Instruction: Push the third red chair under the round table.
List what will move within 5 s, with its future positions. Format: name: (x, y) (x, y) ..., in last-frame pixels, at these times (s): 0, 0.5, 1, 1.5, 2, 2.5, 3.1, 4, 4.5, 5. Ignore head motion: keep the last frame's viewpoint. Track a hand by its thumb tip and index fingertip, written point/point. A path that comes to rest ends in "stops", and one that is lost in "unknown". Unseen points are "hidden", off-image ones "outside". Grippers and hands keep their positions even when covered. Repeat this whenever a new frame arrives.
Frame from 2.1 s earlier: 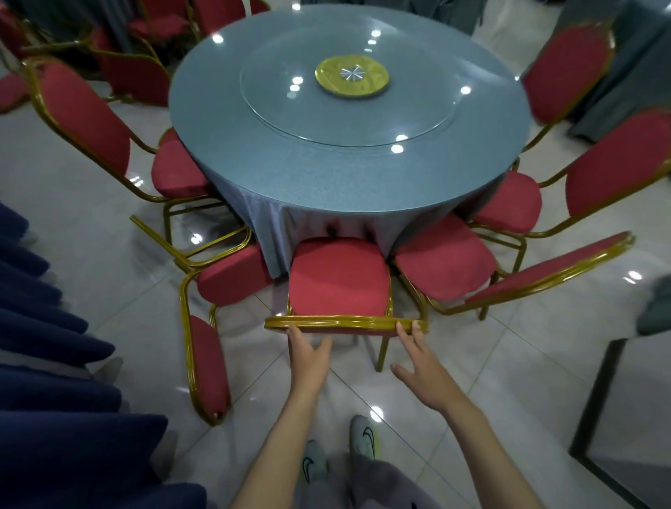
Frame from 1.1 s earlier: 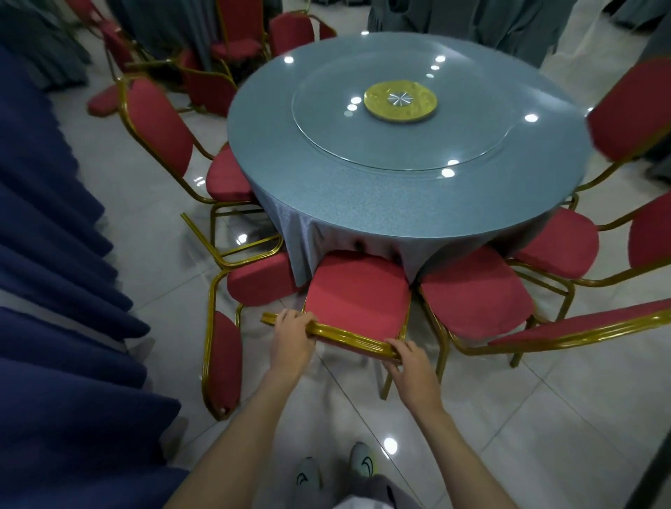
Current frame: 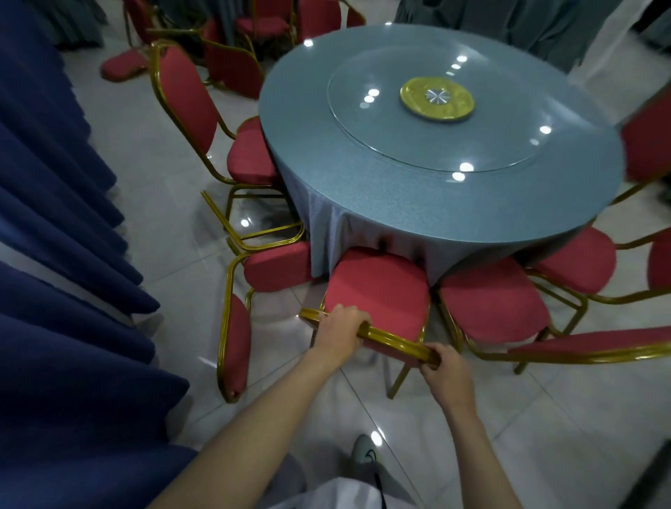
red chair with gold frame: (260, 281) (260, 281) (260, 281) (260, 281) (260, 281) (259, 275) (264, 276) (258, 266) (251, 273) (253, 273)
left hand: (360, 336)/(371, 326) (261, 322)/(269, 320) (186, 318)/(195, 315) (164, 314)/(169, 307) (187, 346)/(191, 339) (214, 366)/(212, 360) (224, 363)/(219, 366) (218, 345)/(214, 349) (209, 337)/(204, 344) (182, 297)/(187, 316)
right hand: (421, 366)/(422, 348) (329, 325)/(330, 315) (253, 305)/(247, 304) (226, 299)/(221, 304) (230, 322)/(226, 326) (242, 337)/(239, 342) (252, 344)/(248, 348) (214, 354)/(211, 351) (190, 379)/(202, 364) (180, 351)/(190, 344)

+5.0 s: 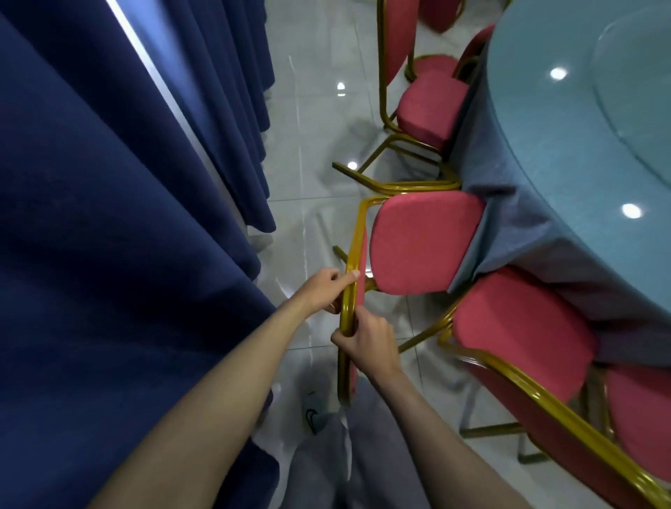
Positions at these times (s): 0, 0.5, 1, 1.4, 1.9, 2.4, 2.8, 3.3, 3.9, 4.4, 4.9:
red chair with gold frame: (404, 254) (404, 236) (398, 203) (390, 188) (380, 180) (380, 165) (393, 169) (404, 173) (410, 182) (423, 183) (422, 186)
left hand: (358, 270)/(349, 290) (356, 295)/(356, 279) (359, 177)/(336, 155) (346, 135)/(327, 119) (333, 110)/(322, 103) (330, 86)/(321, 78) (346, 85)/(339, 82) (359, 85)/(355, 84) (368, 88)/(362, 85) (395, 84)/(388, 91) (382, 88)/(380, 83)
right hand: (339, 335)/(351, 332) (344, 251)/(368, 251) (334, 151)/(351, 172) (351, 197)/(344, 194) (337, 171)/(335, 174) (332, 126)/(332, 133) (341, 121)/(349, 121) (358, 154)/(376, 144) (372, 175)/(380, 162) (398, 169)/(399, 154) (394, 179)/(397, 174)

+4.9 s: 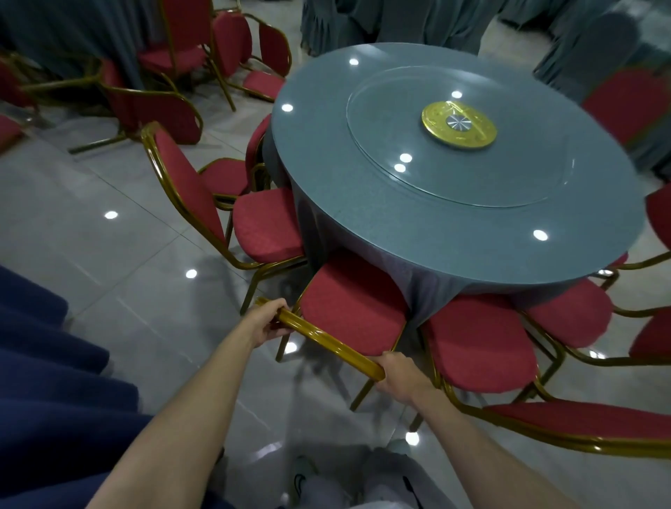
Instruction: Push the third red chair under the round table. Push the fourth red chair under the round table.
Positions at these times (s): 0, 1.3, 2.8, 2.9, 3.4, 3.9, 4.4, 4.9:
left hand: (289, 312)/(286, 312) (277, 306)/(251, 312) (232, 214)/(241, 213) (227, 202)/(236, 200) (136, 121)/(145, 118) (65, 99)/(73, 92) (107, 66)/(116, 65) (153, 81)/(159, 82)
right hand: (379, 384)/(368, 370) (362, 408)/(361, 384) (296, 246)/(289, 243) (289, 239)/(280, 235) (200, 181)/(194, 178) (145, 124)/(137, 121) (156, 101)/(151, 100) (170, 127)/(174, 128)

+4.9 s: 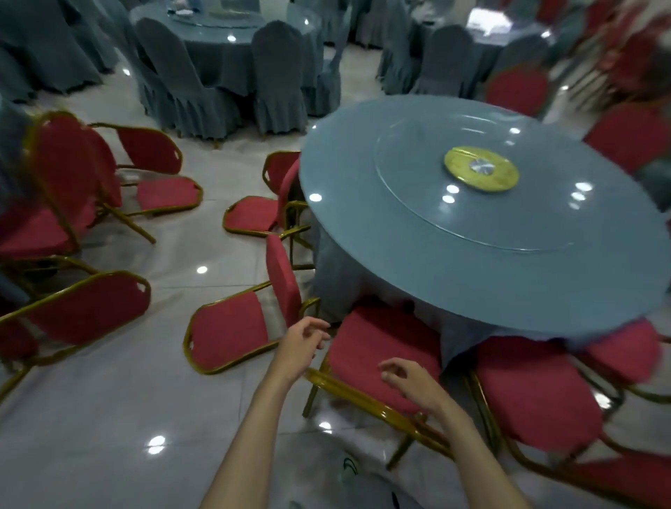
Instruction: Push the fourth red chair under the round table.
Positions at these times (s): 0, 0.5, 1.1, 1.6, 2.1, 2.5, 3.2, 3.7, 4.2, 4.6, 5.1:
red chair with gold frame: (380, 367) (380, 366) (381, 377) (386, 377) (396, 369) (395, 371) (395, 372) (392, 372) (394, 379) (401, 378) (403, 378)
left hand: (317, 332)/(328, 329) (358, 428)/(359, 393) (332, 403)/(351, 411) (342, 393)/(357, 399) (364, 388)/(383, 397) (357, 397)/(378, 399) (364, 394)/(382, 391) (339, 387)/(361, 392) (354, 401)/(379, 408) (368, 412)/(395, 415) (371, 421)/(388, 411)
right hand: (382, 376)/(376, 370) (413, 455)/(421, 419) (417, 469)/(432, 463) (434, 466)/(442, 452) (456, 451)/(459, 432) (451, 456)/(456, 441) (453, 447)/(464, 423) (435, 449)/(453, 432) (457, 468)/(472, 463) (475, 475)/(482, 461) (482, 472)/(477, 455)

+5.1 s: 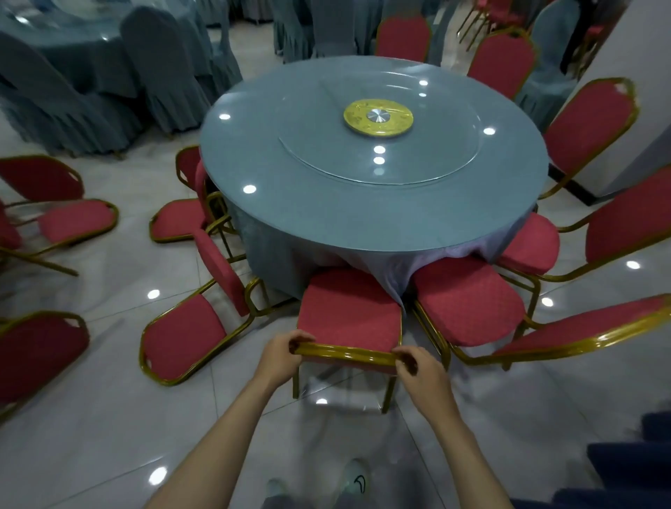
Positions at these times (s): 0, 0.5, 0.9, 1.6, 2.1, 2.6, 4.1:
left hand: (299, 355)/(313, 343) (213, 352)/(231, 340) (50, 381)/(66, 368) outside outside outside (140, 364)/(139, 363)
right hand: (397, 364)/(392, 352) (306, 342)/(295, 342) (159, 348)/(147, 350) (37, 330)/(27, 333) (25, 315)/(15, 317) (50, 316)/(43, 317) (165, 376)/(171, 369)

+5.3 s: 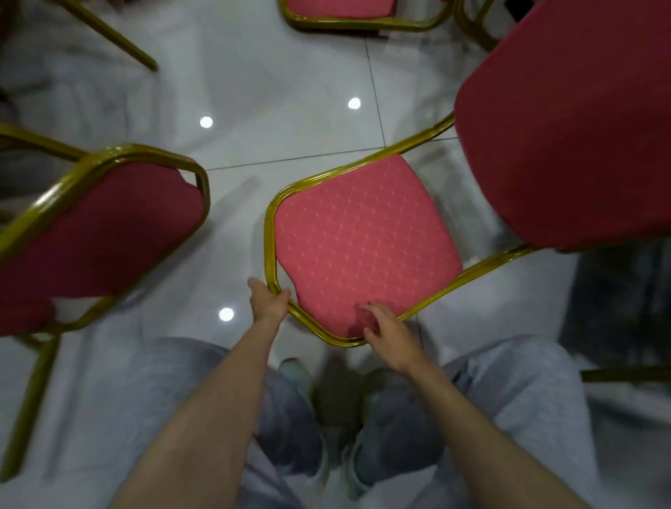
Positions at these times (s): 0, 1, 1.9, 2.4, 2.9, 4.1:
red chair with gold frame: (446, 210) (602, 173) outside outside outside outside
right hand: (366, 330)/(361, 305) outside unknown

